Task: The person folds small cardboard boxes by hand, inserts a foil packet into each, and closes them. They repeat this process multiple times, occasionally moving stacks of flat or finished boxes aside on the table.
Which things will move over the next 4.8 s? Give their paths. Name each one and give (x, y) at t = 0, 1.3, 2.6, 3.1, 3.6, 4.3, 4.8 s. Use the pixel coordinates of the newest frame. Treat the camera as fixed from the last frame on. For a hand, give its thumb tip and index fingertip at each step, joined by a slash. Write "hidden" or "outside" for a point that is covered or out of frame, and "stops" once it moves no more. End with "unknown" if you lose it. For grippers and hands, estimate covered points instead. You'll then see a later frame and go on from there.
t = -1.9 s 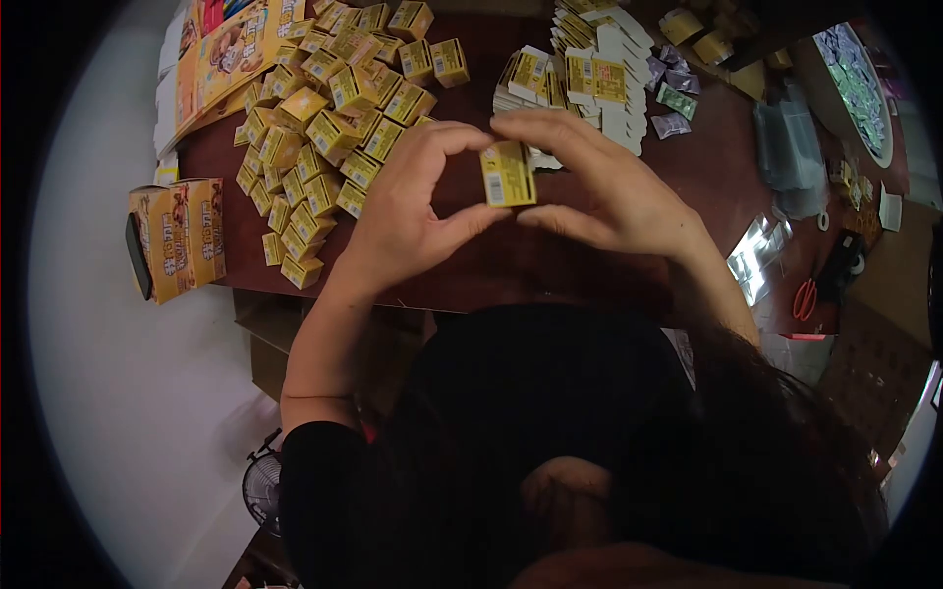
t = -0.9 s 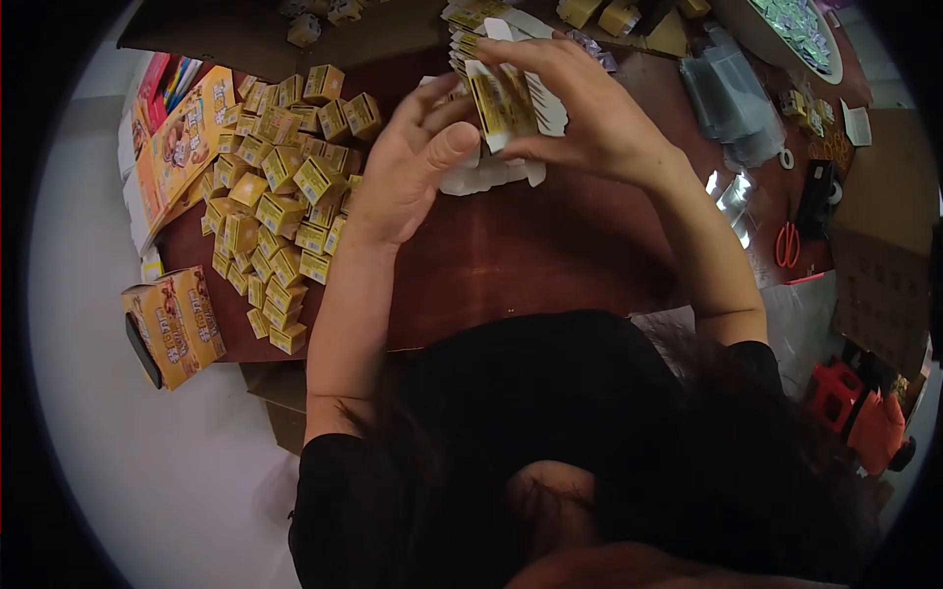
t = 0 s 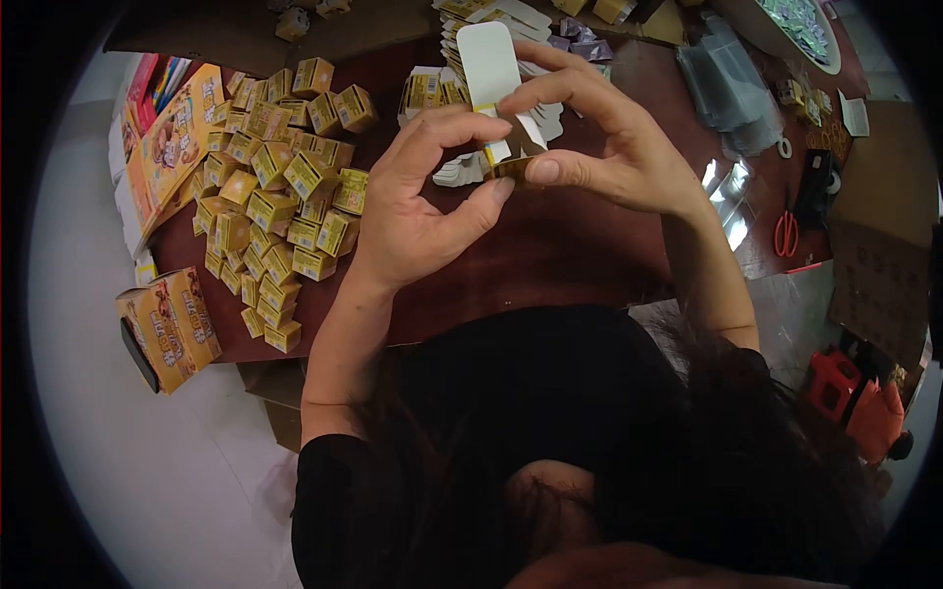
small yellow box: (510, 144) (477, 136) (503, 113) (517, 144) (520, 153) (436, 204) (258, 288)
green foil packet: (587, 72) (587, 72) (501, 132) hidden hidden hidden hidden
fanned stack of flat boxes: (494, 37) (494, 37) (494, 37) (494, 37) (494, 37) (490, 57) (489, 65)
left hand: (496, 190)/(499, 123) (466, 147)/(435, 86) (510, 155)/(461, 87) (522, 176)/(480, 104) (523, 182)/(465, 97) (423, 239)/(385, 182) (259, 271)/(222, 260)
right hand: (526, 184)/(517, 113) (590, 85)/(596, 38) (507, 139)/(514, 80) (523, 177)/(523, 119) (509, 119)/(513, 104) (467, 260)/(423, 161) (511, 93)/(536, 19)

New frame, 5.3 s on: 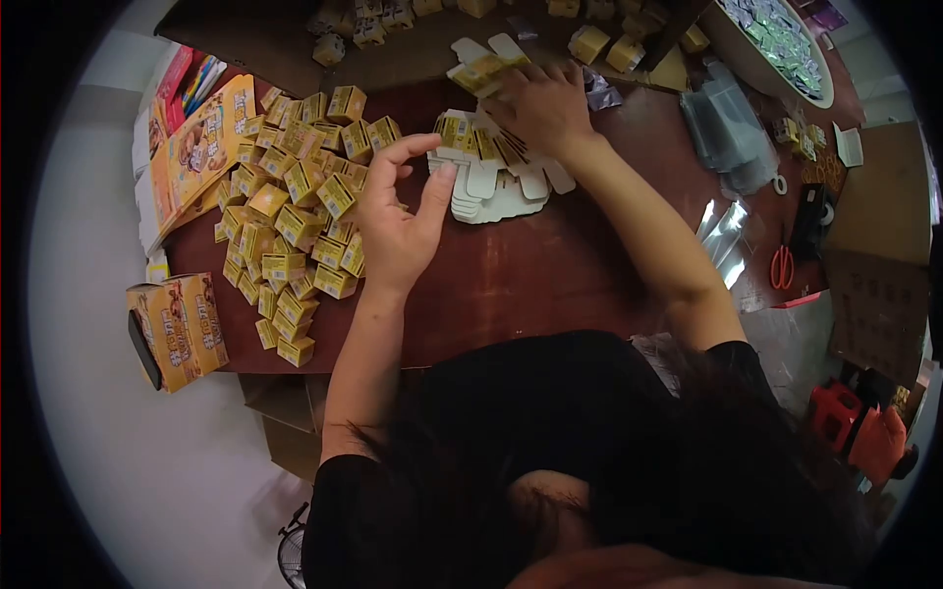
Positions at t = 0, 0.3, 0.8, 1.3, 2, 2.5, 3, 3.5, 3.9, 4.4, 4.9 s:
small yellow box: (486, 71) (500, 100) (499, 104) (497, 86) (532, 173) (530, 194) (535, 193) (541, 188) (505, 161) (529, 161) (545, 174)
fanned stack of flat boxes: (519, 133) (515, 142) (530, 155) (538, 162) (538, 162) (538, 162) (538, 162) (538, 162) (538, 162) (585, 144) (554, 122)
left hand: (446, 170)/(429, 141) (467, 134)/(458, 117) (440, 148)/(437, 133) (451, 148)/(439, 124) (533, 214)/(514, 146) (523, 207)/(516, 161) (522, 195)/(493, 146) (536, 197)/(510, 148) (506, 184)/(497, 117) (530, 187)/(517, 130) (543, 198)/(529, 143)
right hand: (491, 103)/(508, 72) (515, 135)/(523, 108) (491, 136)/(525, 69) (488, 124)/(524, 65) (539, 238)/(522, 117) (549, 193)/(532, 156) (536, 178)/(532, 147) (562, 202)/(553, 174) (615, 195)/(623, 157) (615, 188)/(630, 147) (615, 114)/(603, 91)

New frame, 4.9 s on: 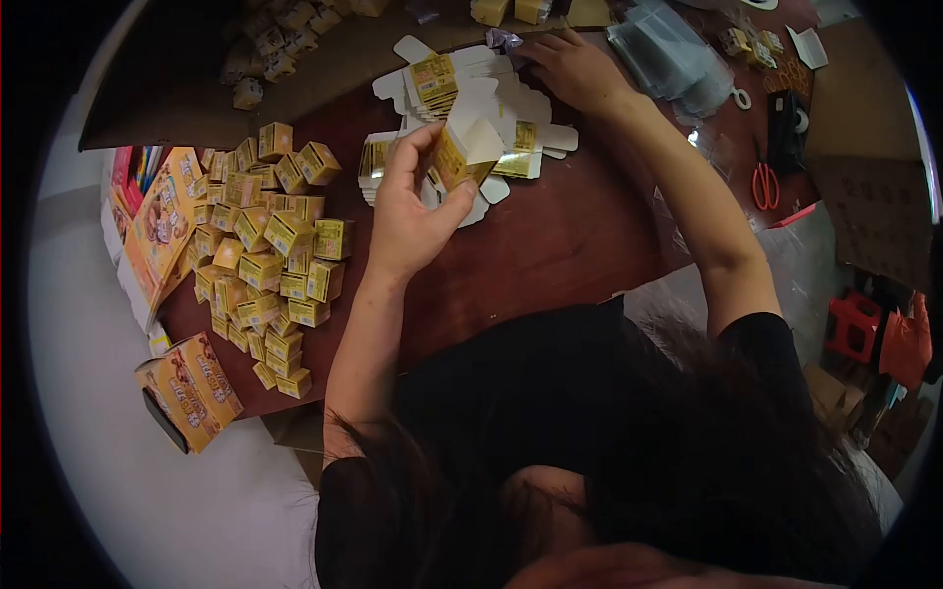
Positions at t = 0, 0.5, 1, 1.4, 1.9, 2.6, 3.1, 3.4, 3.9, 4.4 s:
small yellow box: (463, 155) (460, 144) (482, 136) (497, 109) (491, 101) (474, 146) (489, 197) (495, 206) (484, 186) (443, 205)
purple foil packet: (519, 52) (555, 68) (521, 84) (477, 109) (471, 103) (461, 144) (474, 168) (483, 186) hidden hidden
handful of foil packets: hidden hidden hidden outside outside (605, 40) (575, 82) stops
left hand: (466, 180)/(439, 128) (470, 172)/(429, 121) (491, 170)/(460, 114) (498, 152)/(436, 89) (493, 137)/(433, 92) (483, 182)/(417, 118) (492, 225)/(474, 171) (502, 222)/(479, 171) (488, 205)/(445, 149) (453, 213)/(425, 166)
right hand: (538, 68)/(519, 49) (566, 82)/(567, 68) (494, 146)/(489, 133) outside outside (601, 43)/(615, 11) (513, 209)/(493, 137) (513, 210)/(489, 159) (493, 183)/(486, 162) (477, 234)/(450, 176)

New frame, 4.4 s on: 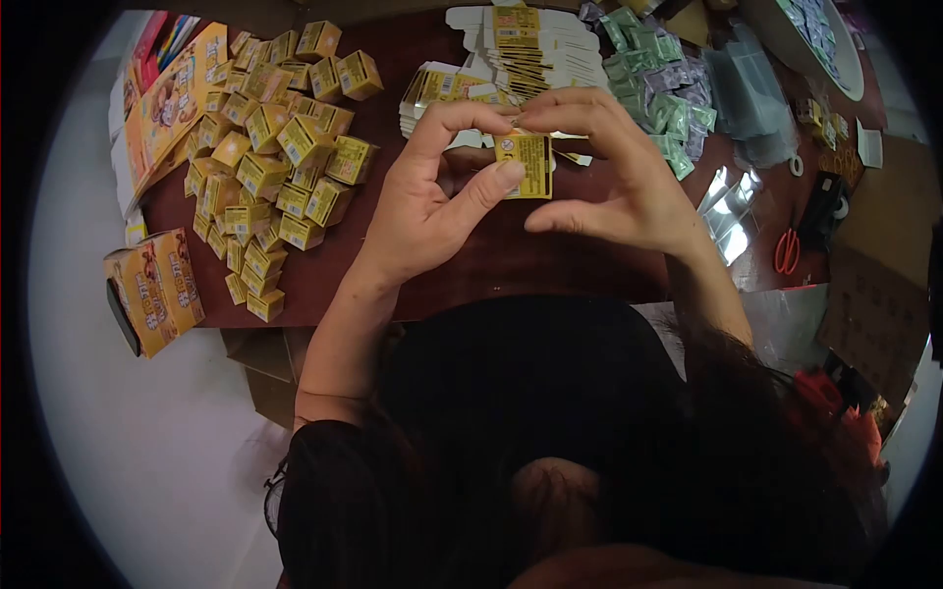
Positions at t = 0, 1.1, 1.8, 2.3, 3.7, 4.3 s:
small yellow box: (523, 165) (379, 199) (360, 206) stops
small yellow box: (516, 25) (516, 31) (510, 70) (529, 53) (547, 185) (561, 169)
fanned stack of flat boxes: (530, 59) (552, 89) (528, 117) (527, 117) (531, 73) (531, 73)
stack of flat boxes: (445, 103) (445, 103) (426, 129) (424, 120) stops
left hand: (515, 175)/(503, 114) (372, 232)/(368, 186) (501, 180)/(508, 161) (490, 132)/(478, 100) (547, 214)/(530, 145) (556, 189)/(526, 110)
right hand: (535, 207)/(530, 135) (512, 58)/outside (494, 74)/(545, 48) (511, 88)/(552, 27) (570, 210)/(557, 148) (579, 142)/(575, 118)

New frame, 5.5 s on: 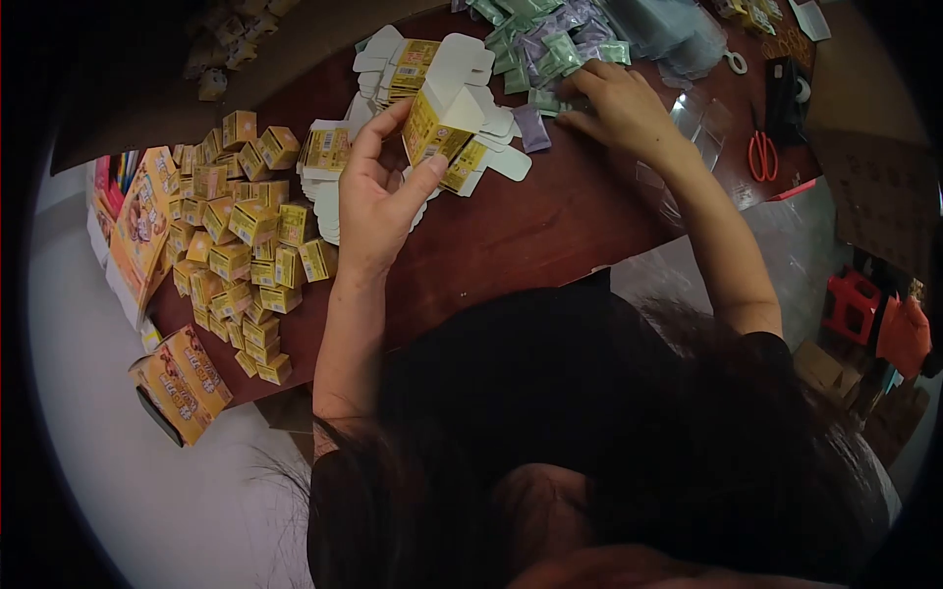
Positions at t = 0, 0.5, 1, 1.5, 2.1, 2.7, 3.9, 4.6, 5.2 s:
small yellow box: (441, 125) (477, 131) (484, 140) (468, 161) (418, 185) (381, 239) (298, 325) stops
small yellow box: (415, 59) (415, 59) (415, 59) (415, 59) (415, 59) (415, 59) (411, 72) (394, 86) (406, 72)
green foil packet: (548, 102) (490, 102) (476, 136) hidden hidden hidden hidden hidden hidden
fanned stack of flat boxes: (427, 81) (427, 81) (427, 81) (427, 81) (427, 81) (427, 81) (418, 116) (409, 132) (382, 101)
left hand: (441, 155)/(406, 103) (478, 172)/(442, 119) (478, 187)/(441, 117) (462, 198)/(404, 126) (403, 222)/(343, 155) (361, 279)/(312, 239) (291, 306)/(256, 299) (369, 153)/(351, 135) (355, 147)/(324, 123)
right hand: (568, 108)/(571, 93) (537, 98)/(513, 87) (502, 170)/(482, 102) (484, 191)/(470, 134) (403, 189)/(381, 179) (389, 303)/(315, 234) (415, 92)/(423, 25) (393, 126)/(402, 65) (402, 120)/(397, 27)

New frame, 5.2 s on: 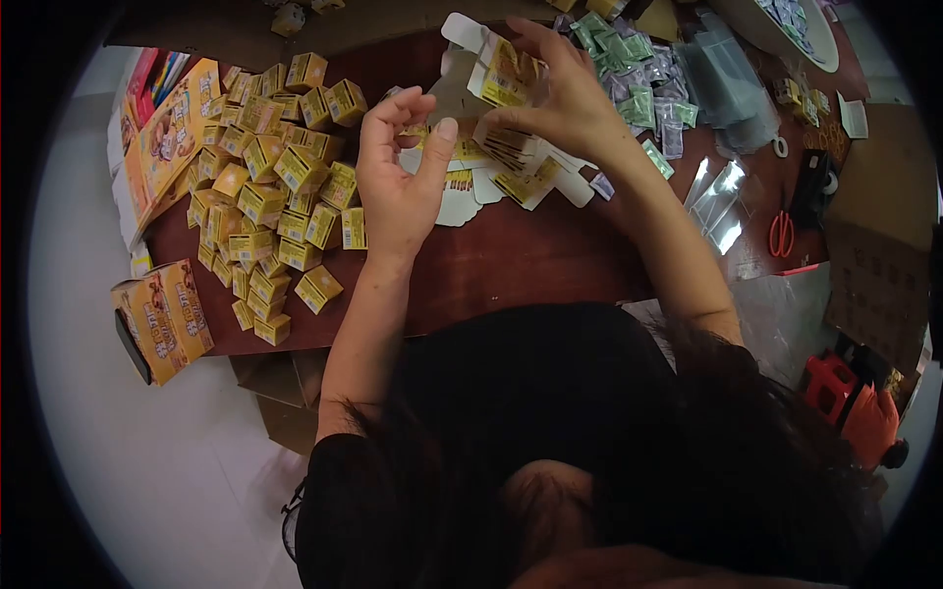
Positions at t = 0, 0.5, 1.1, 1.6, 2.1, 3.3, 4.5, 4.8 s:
small yellow box: (508, 74) (523, 135) (530, 168) (530, 180) (513, 140) (558, 157) (523, 195) (456, 220)
purple foil packet: (601, 186) (601, 186) (601, 186) (601, 186) (601, 186) (554, 157) hidden hidden
left hand: (452, 127)/(424, 93) (523, 172)/(463, 87) (519, 172)/(502, 129) (516, 179)/(486, 123) (502, 144)/(476, 87) (561, 206)/(526, 115) (529, 213)/(506, 151) (471, 237)/(439, 170)
right hand: (491, 117)/(515, 28) (524, 197)/(520, 77) (541, 186)/(537, 127) (534, 154)/(527, 132) (618, 165)/(624, 120) (575, 192)/(572, 109) (538, 209)/(538, 158) (482, 264)/(464, 177)

